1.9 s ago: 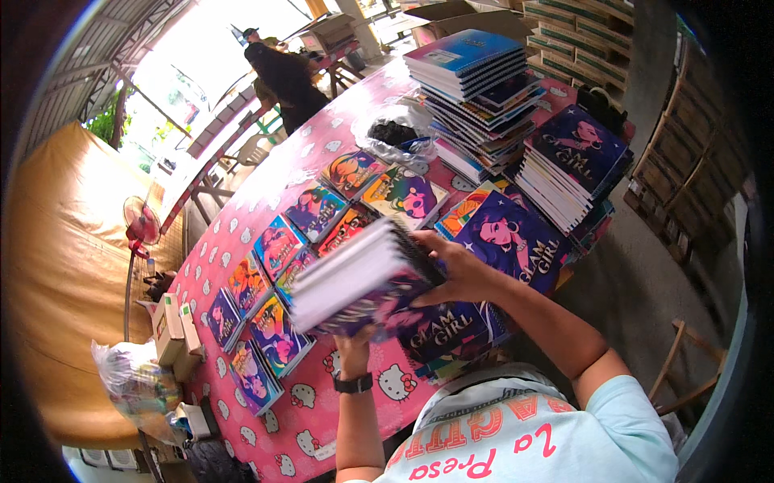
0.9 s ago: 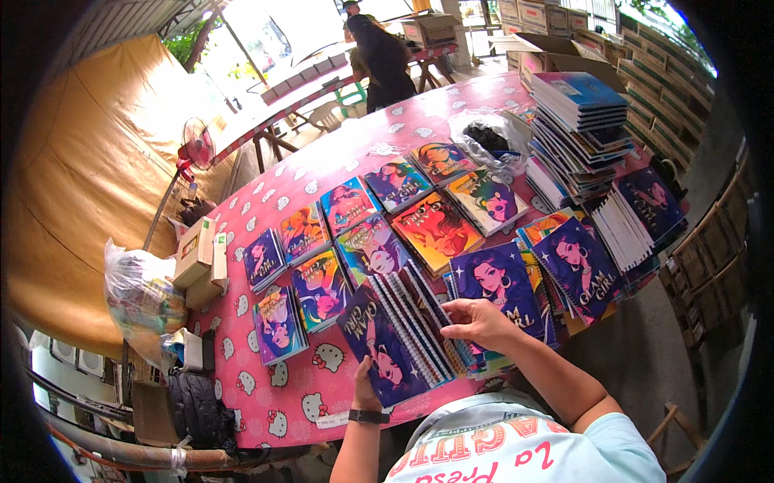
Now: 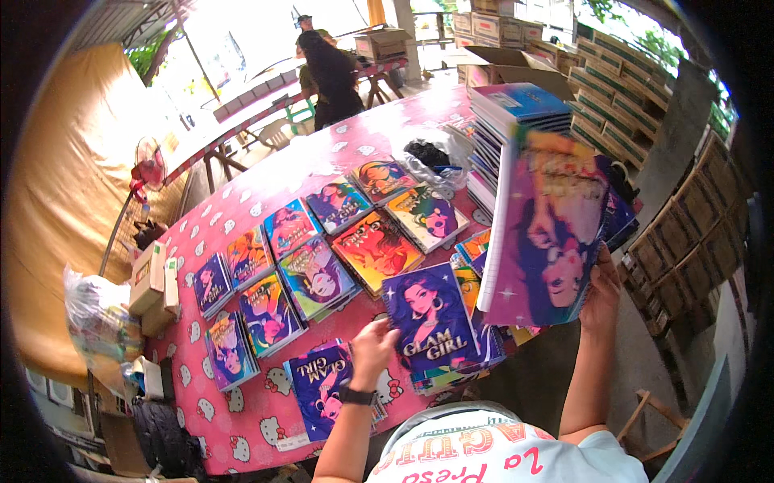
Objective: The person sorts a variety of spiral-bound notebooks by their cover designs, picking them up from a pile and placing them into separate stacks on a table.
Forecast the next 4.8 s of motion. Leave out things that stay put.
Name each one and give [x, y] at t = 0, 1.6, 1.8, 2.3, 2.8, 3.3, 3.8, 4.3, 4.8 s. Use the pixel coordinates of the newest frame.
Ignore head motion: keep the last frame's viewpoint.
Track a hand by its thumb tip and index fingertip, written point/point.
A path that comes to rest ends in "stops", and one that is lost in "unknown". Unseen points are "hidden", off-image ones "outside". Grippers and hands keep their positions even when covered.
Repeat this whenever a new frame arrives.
stack of spiral notebooks with dark purple top cover: [329, 386] [329, 386] [336, 390] [330, 386] [333, 361] [474, 307] [606, 197] [598, 196] [598, 196]
small bunch of purple Glam Girl notebooks: [544, 227] [451, 303] [454, 303] [454, 303] [454, 303] [454, 303] [454, 303] [454, 303] [458, 312]
left hand: [393, 333]/[381, 319] [293, 341]/[267, 331] [298, 388]/[283, 386] [319, 391]/[299, 366] [336, 388]/[322, 364] [423, 340]/[421, 303] [602, 226]/[577, 218] [410, 275]/[388, 268] [418, 319]/[383, 305]
right hand: [595, 269]/[591, 236] [431, 333]/[431, 306] [352, 387]/[359, 361] [346, 377]/[355, 336] [349, 381]/[357, 331] [516, 288]/[519, 256] [609, 159]/[603, 155] [592, 231]/[587, 219] [481, 294]/[478, 277]

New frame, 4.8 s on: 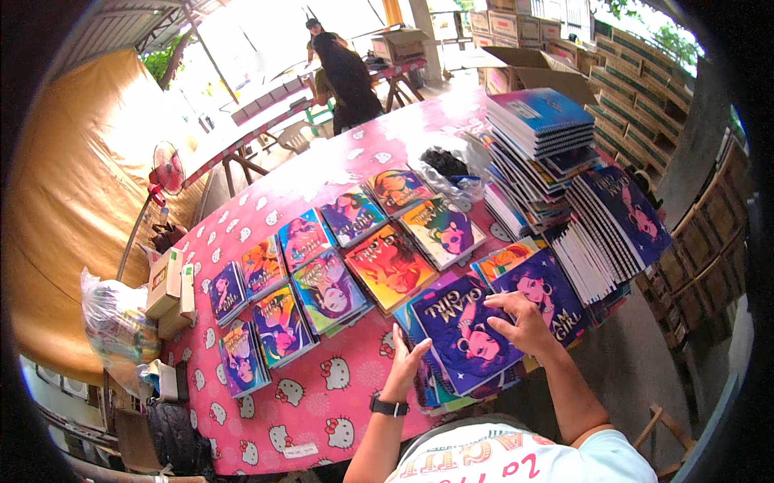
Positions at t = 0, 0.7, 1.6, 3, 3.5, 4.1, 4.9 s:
small bunch of purple Glam Girl notebooks: [469, 332] [476, 349] hidden hidden hidden hidden hidden
notebook with orange-haired woman cover: [399, 190] [395, 189] [423, 317] [451, 330] hidden hidden hidden
cream notebook with green-haired woman: [443, 232] [443, 236] [488, 320] hidden hidden hidden hidden
teal and navy Glam Girl notebook: [353, 216] [353, 216] [353, 216] [336, 219] [424, 348] [424, 348] hidden
red and yellow Glam Girl notebook: [391, 266] [391, 266] [391, 266] [585, 280] hidden hidden hidden
blue and pink Glam Girl notebook: [305, 238] [305, 238] [305, 238] [305, 238] [305, 238] [290, 238] [451, 354]
green and lilac Glam Girl notebook: [328, 291] [328, 291] [328, 291] [328, 291] [328, 291] [329, 256] [502, 320]
left hand: [427, 340]/[394, 322] [381, 210]/[381, 210] [389, 337]/[392, 319] [315, 245]/[317, 238] [409, 331]/[381, 312] [300, 249]/[276, 240] [440, 381]/[412, 361]
right hand: [492, 320]/[489, 302] [448, 231]/[463, 215] [486, 326]/[496, 315] [553, 279]/[536, 272] [460, 277]/[464, 269] [355, 253]/[362, 238] [506, 330]/[516, 311]

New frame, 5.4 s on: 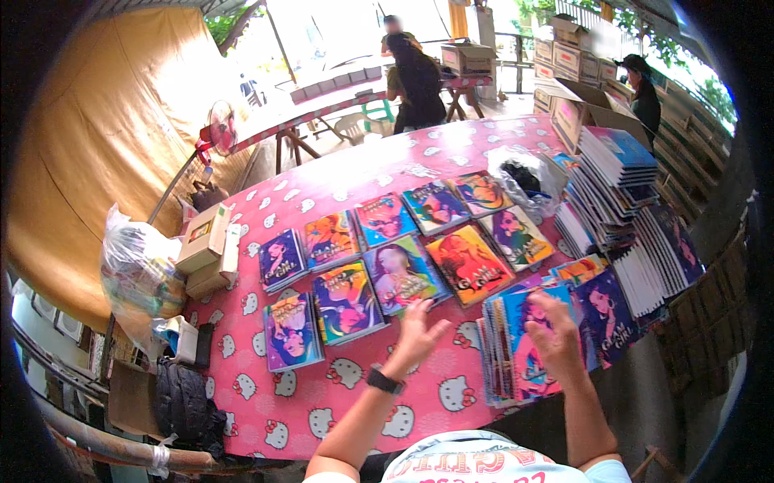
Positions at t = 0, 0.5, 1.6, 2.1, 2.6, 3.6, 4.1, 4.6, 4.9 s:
orange Glam Girl notebook: [330, 239] [335, 239] [543, 330] [552, 324] [552, 324] hidden hidden hidden hidden
dark purple Glam Girl notebook: [282, 258] [282, 258] [282, 258] [282, 258] [266, 266] [533, 331] stops
left hand: [447, 322]/[428, 299] [331, 256]/[311, 251] [517, 354]/[482, 317] [352, 278]/[334, 268] [255, 275]/[245, 271] [524, 348]/[495, 313] [481, 230]/[467, 225] [508, 243]/[477, 224] [502, 251]/[474, 226]
right hand: [521, 329]/[528, 302] [363, 313]/[383, 292] [582, 326]/[595, 315] [411, 323]/[416, 310] [319, 339]/[323, 323] [568, 342]/[569, 302] [546, 239]/[547, 234] [503, 212]/[512, 210] [502, 195]/[512, 191]

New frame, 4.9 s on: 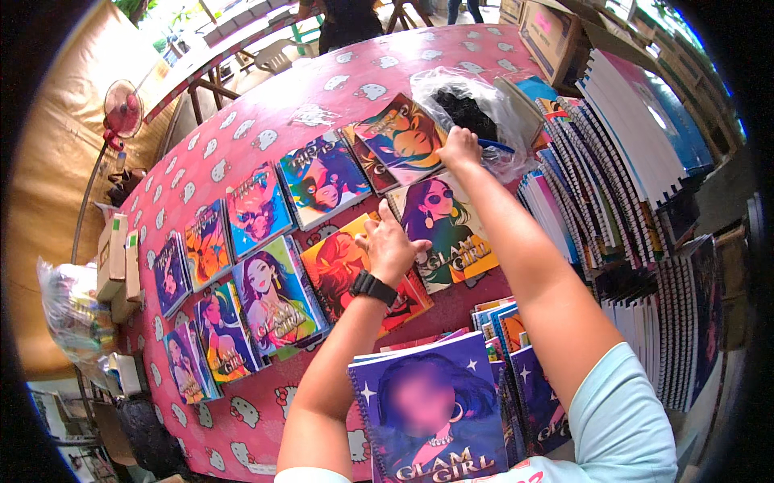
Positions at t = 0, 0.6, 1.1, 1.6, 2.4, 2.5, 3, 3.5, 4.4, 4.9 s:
notebook with orange-haired woman cover: [404, 139] [649, 198] hidden [443, 427] [478, 425] [514, 432] [446, 441] [446, 441] [446, 441] hidden
cream notebook with green-haired woman: [445, 229] [439, 221] [250, 339] [355, 426] [427, 467] [428, 447] hidden hidden hidden hidden
red and yellow Glam Girl notebook: [357, 275] [357, 275] [357, 275] [357, 275] [357, 275] [357, 275] [357, 275] [382, 277] [311, 297] [407, 445]
teal and navy Glam Girl notebook: [324, 176] [324, 176] [324, 176] [324, 176] [324, 176] [324, 176] [324, 176] [324, 176] [329, 179] [354, 102]
left hand: [425, 242]/[382, 204] [421, 224]/[385, 201] [253, 317]/[252, 287] [376, 416]/[372, 381] [411, 429]/[383, 392] [404, 424]/[378, 390] [321, 314]/[321, 301] [332, 197]/[300, 196] [303, 294]/[290, 272] [385, 413]/[367, 376]
right hand: [432, 146]/[451, 137] [631, 297]/[661, 252] [677, 421]/[666, 419] [508, 437]/[529, 387] [529, 393]/[543, 370] [559, 389]/[568, 370] [502, 370]/[529, 343] [384, 271]/[420, 244] [353, 218]/[381, 179] [389, 118]/[393, 99]

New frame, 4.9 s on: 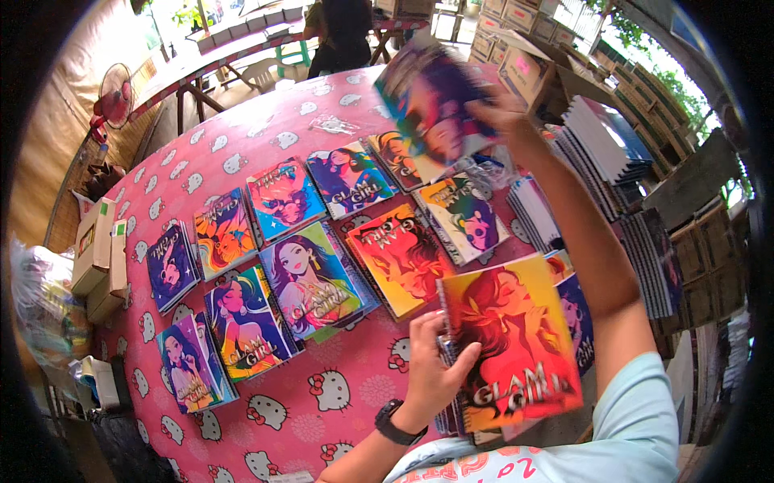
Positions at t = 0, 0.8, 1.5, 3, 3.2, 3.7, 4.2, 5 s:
red and yellow Glam Girl notebook: [510, 344] [486, 382] hidden hidden hidden hidden hidden hidden
teal and navy Glam Girl notebook: [433, 106] [544, 341] [544, 341] hidden hidden hidden hidden hidden
blue and pink Glam Girl notebook: [285, 198] [285, 198] [293, 197] [530, 353] [535, 348] [535, 348] [535, 348] hidden
orange Glam Girl notebook: [224, 232] [224, 232] [224, 232] [224, 232] [224, 232] [226, 231] [706, 382] [526, 369]
navy and yellow Glam Girl notebook: [248, 324] [248, 324] [248, 324] [248, 324] [248, 324] [250, 330] [369, 374] hidden
left hand: [468, 342]/[444, 315] [311, 285]/[282, 271] [337, 311]/[285, 273] [411, 314]/[383, 274] [238, 247]/[222, 243] [268, 344]/[223, 321] [308, 349]/[299, 317] [196, 345]/[173, 341]
right hand: [462, 121]/[458, 110] [408, 452]/[408, 434] [302, 211]/[336, 184] [530, 350]/[540, 329] [275, 333]/[290, 308] [246, 242]/[268, 222] [659, 419]/[682, 363] [285, 336]/[287, 328]

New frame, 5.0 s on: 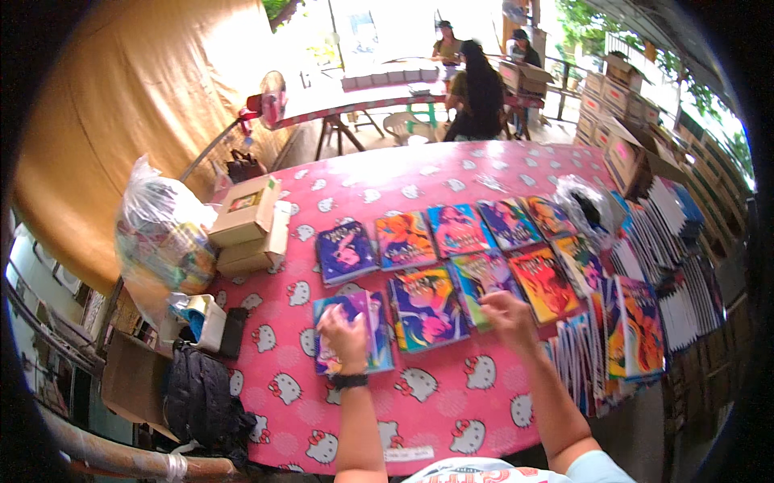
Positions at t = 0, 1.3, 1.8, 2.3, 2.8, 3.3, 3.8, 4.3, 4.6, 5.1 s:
dark purple Glam Girl notebook: [346, 251] [647, 332] [637, 331] [636, 329] [636, 329] [636, 329] hidden hidden hidden hidden
notebook with orange-haired woman cover: [547, 216] [547, 216] [547, 216] [547, 216] [542, 217] [543, 182] [638, 321] [637, 346] stops
cream notebook with green-haired woman: [579, 264] [579, 264] [579, 264] [579, 264] [572, 267] [664, 202] hidden hidden hidden hidden
left hand: [369, 316]/[345, 307] [610, 331]/[592, 304] [624, 367]/[596, 311] [538, 307]/[533, 300] [539, 228]/[524, 220] [538, 192]/[537, 192] [623, 333]/[608, 295] [535, 240]/[516, 225] [511, 241]/[485, 226] [490, 231]/[470, 219]
right hand: [489, 306]/[487, 303] [662, 347]/[669, 332] [649, 345]/[649, 308] [667, 293]/[662, 289] [586, 276]/[592, 270] [669, 233]/[672, 225] [667, 337]/[663, 323] [667, 301]/[655, 297] [580, 292]/[580, 285] [565, 293]/[564, 284]

